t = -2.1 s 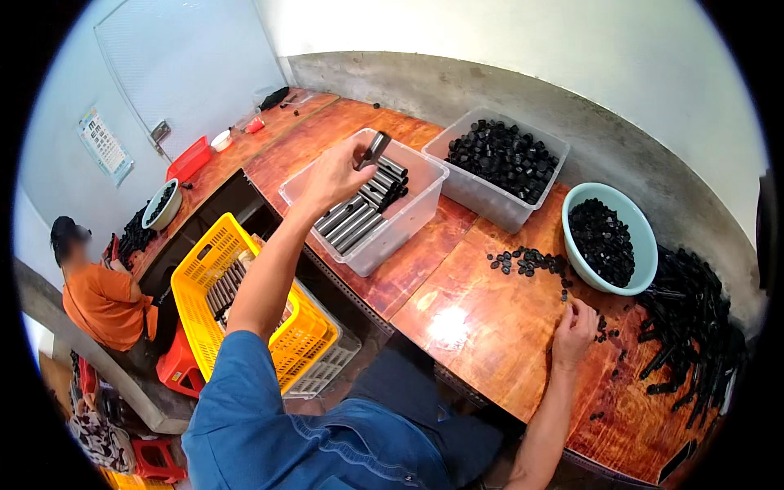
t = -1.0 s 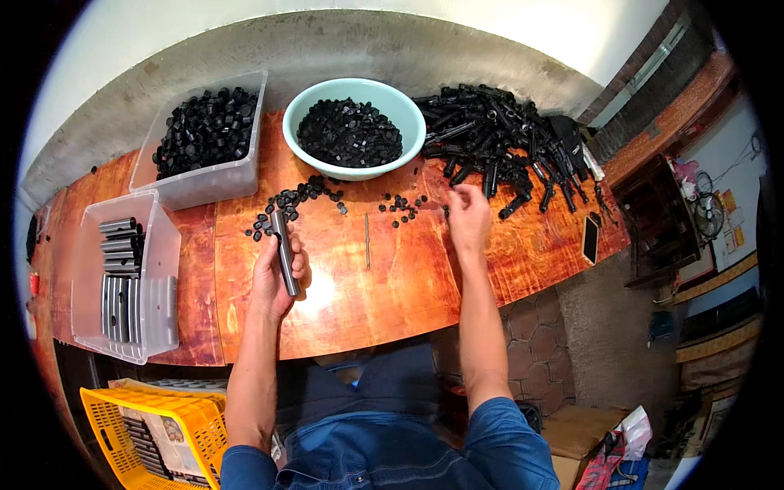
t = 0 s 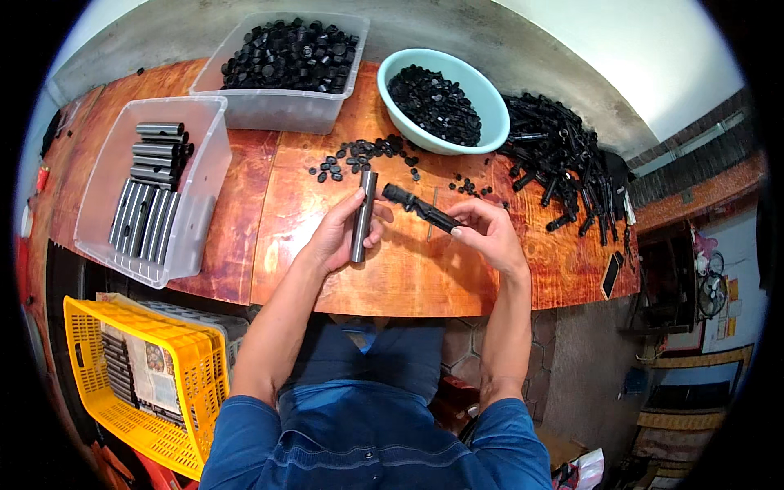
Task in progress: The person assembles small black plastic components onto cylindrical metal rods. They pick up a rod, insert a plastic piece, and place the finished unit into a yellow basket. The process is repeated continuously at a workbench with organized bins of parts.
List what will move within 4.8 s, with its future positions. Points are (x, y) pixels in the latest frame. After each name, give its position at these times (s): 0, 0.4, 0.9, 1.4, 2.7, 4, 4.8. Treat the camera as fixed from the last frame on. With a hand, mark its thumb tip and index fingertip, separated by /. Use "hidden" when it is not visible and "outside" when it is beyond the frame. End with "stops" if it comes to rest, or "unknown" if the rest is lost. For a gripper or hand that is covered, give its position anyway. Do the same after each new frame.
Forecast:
gray metal tube with side hole: (363, 217) (359, 211) (339, 202) (328, 191) (327, 193) (379, 160) (371, 158)
long black plastic insert: (424, 209) (413, 201) (386, 226) (379, 254) (363, 259) (388, 237) (374, 237)
left hand: (360, 189)/(381, 198) (359, 189)/(375, 191) (353, 183)/(353, 178) (304, 172)/(333, 165) (305, 175)/(332, 167) (392, 216)/(395, 190) (381, 208)/(385, 186)
right hand: (454, 231)/(449, 215) (444, 194)/(444, 187) (407, 237)/(402, 238) (385, 273)/(386, 269) (362, 264)/(365, 256) (378, 239)/(384, 227) (445, 223)/(453, 226)

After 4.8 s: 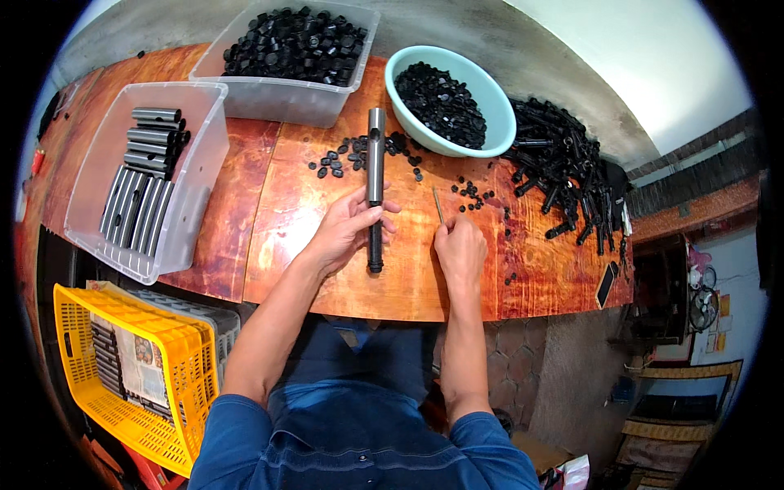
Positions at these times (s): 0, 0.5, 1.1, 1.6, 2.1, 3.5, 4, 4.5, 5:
gray metal tube with side hole: (376, 156) (376, 156) (410, 184) (421, 182) (419, 182) (358, 161) (328, 207) (337, 231) (354, 233)
long black plastic insert: (375, 238) (375, 238) (384, 261) (378, 251) (376, 251) (394, 235) (370, 280) (381, 296) (387, 285)
thin metal pin tool: (439, 208) (469, 199) stops
left hand: (383, 208)/(387, 185) (383, 207)/(387, 185) (400, 234)/(414, 218) (398, 222)/(410, 214) (394, 220)/(409, 220) (366, 194)/(379, 187) (293, 167)/(325, 175) (299, 193)/(338, 199) (333, 202)/(346, 198)
right hand: (446, 225)/(454, 229) (477, 210)/(482, 214) (414, 174)/(410, 175) (427, 170)/(422, 172) (426, 171)/(420, 171) (383, 246)/(388, 228) (413, 301)/(413, 265) (449, 308)/(443, 254) (403, 295)/(403, 279)

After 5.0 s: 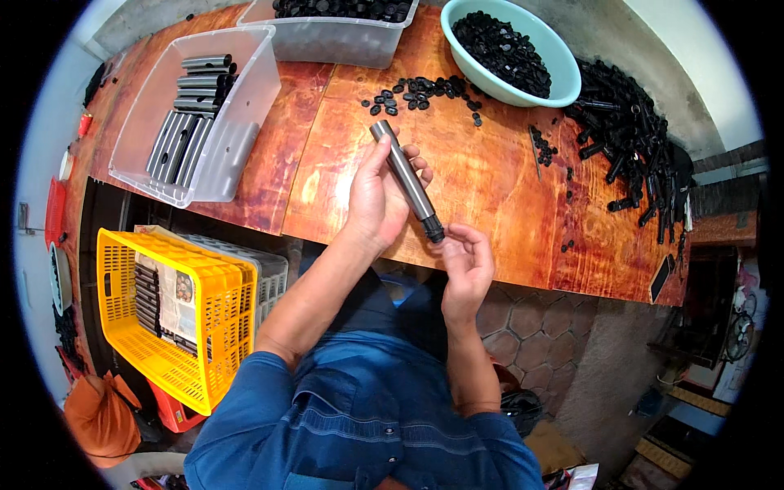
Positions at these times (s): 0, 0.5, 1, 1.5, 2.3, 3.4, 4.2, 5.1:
gray metal tube with side hole: (403, 170) (403, 173) (397, 175) (398, 177) (398, 177) (417, 199) (419, 213) (397, 187)
long black plastic insert: (434, 229) (436, 228) (440, 223) (442, 224) (441, 225) (437, 260) (440, 268) (433, 241)
left hand: (382, 136)/(397, 135) (383, 141)/(392, 140) (386, 145)/(390, 141) (388, 146)/(388, 147) (387, 146)/(390, 145) (401, 154)/(421, 162) (406, 172)/(422, 171) (371, 151)/(391, 145)
right hand: (449, 242)/(451, 225) (443, 236)/(446, 224) (431, 232)/(443, 214) (433, 228)/(448, 211) (434, 227)/(449, 211) (497, 214)/(461, 197) (499, 214)/(465, 196) (420, 245)/(443, 236)

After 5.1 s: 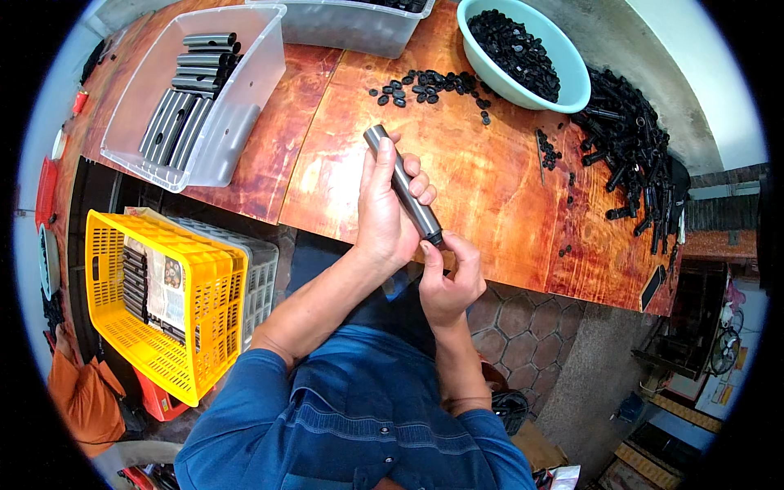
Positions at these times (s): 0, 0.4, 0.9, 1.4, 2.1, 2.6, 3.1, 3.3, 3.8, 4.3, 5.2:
gray metal tube with side hole: (403, 181) (405, 180) (403, 170) (400, 154) (415, 151) (483, 109) (432, 113) (425, 113) (431, 107) (448, 106) (435, 109)
round black end cap: hidden hidden hidden hidden hidden hidden hidden hidden hidden (425, 7) (427, 91)
left hand: (379, 143)/(399, 137) (382, 141)/(401, 136) (379, 138)/(405, 132) (433, 167)/(421, 165) (432, 173)/(436, 160) (424, 138)/(414, 105) outside outside (334, 17)/(339, 11) (428, 18)/outside (425, 85)/(430, 79)
right hand: (422, 242)/(446, 234) (424, 239)/(447, 233) (421, 233)/(442, 228) (426, 207)/(449, 178) (404, 157)/(420, 131) (461, 110)/(466, 102) (424, 120)/(439, 97) (417, 120)/(433, 94) (424, 115)/(444, 91) (436, 114)/(462, 88) (422, 124)/(452, 95)

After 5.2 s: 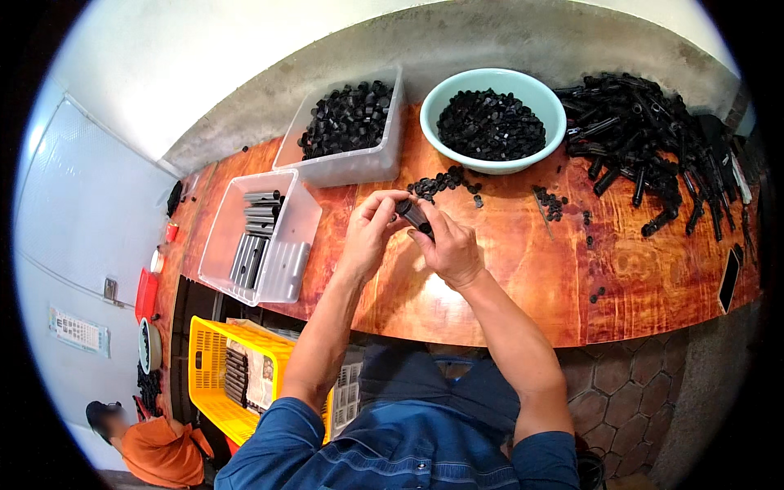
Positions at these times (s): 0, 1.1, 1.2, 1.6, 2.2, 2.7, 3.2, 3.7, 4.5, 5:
gray metal tube with side hole: (415, 217) (414, 222) (418, 216) (401, 225) (420, 230) stops
long black plastic insert: hidden hidden hidden (424, 261) (444, 259) (445, 263) (451, 259) hidden hidden hidden
round black end cap: (402, 206) hidden hidden (378, 192) hidden hidden (398, 196) (403, 193) (400, 193) (408, 191)
left hand: (396, 203)/(403, 194) (404, 198)/(419, 197) (407, 193)/(425, 196) (365, 188)/(381, 185) (388, 197)/(394, 198) (399, 198)/(404, 199) (407, 195)/(403, 192) (397, 200)/(409, 195) (393, 199)/(410, 196) (399, 197)/(414, 193)
right hand: (413, 231)/(424, 200) (410, 236)/(418, 219) (414, 228)/(422, 212) (433, 208)/(415, 217) (458, 203)/(432, 219) (463, 208)/(444, 228) (481, 197)/(450, 217) (446, 214)/(433, 229) (426, 226)/(426, 228) (424, 231)/(431, 223)

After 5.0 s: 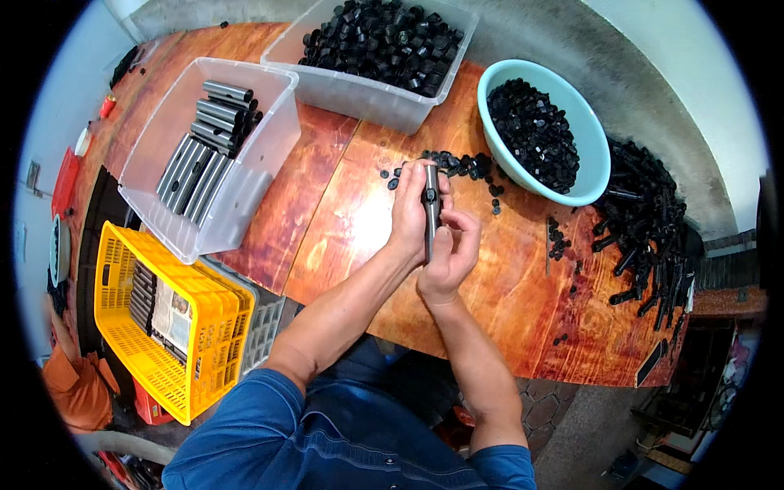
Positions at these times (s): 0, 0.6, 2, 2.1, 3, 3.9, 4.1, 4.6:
gray metal tube with side hole: (431, 212) (432, 206) (449, 209) (451, 208) (364, 145) (388, 165) (385, 170) (365, 156)
long black plastic insert: hidden (429, 257) hidden hidden hidden (389, 215) (382, 220) (378, 201)
round black end cap: (431, 164) (437, 152) (458, 157) (460, 156) (338, 101) (387, 116) (389, 121) (353, 110)
left hand: (415, 164)/(433, 167) (422, 163)/(449, 167) (437, 175)/(466, 171) (438, 175)/(467, 172) (343, 131)/(369, 117) (377, 144)/(397, 146) (375, 144)/(400, 148) (350, 136)/(375, 132)
right hand: (441, 226)/(444, 213) (448, 212)/(448, 208) (442, 216)/(452, 204) (444, 216)/(453, 203) (448, 203)/(452, 184) (436, 208)/(439, 204) (441, 208)/(441, 205) (433, 209)/(440, 203)

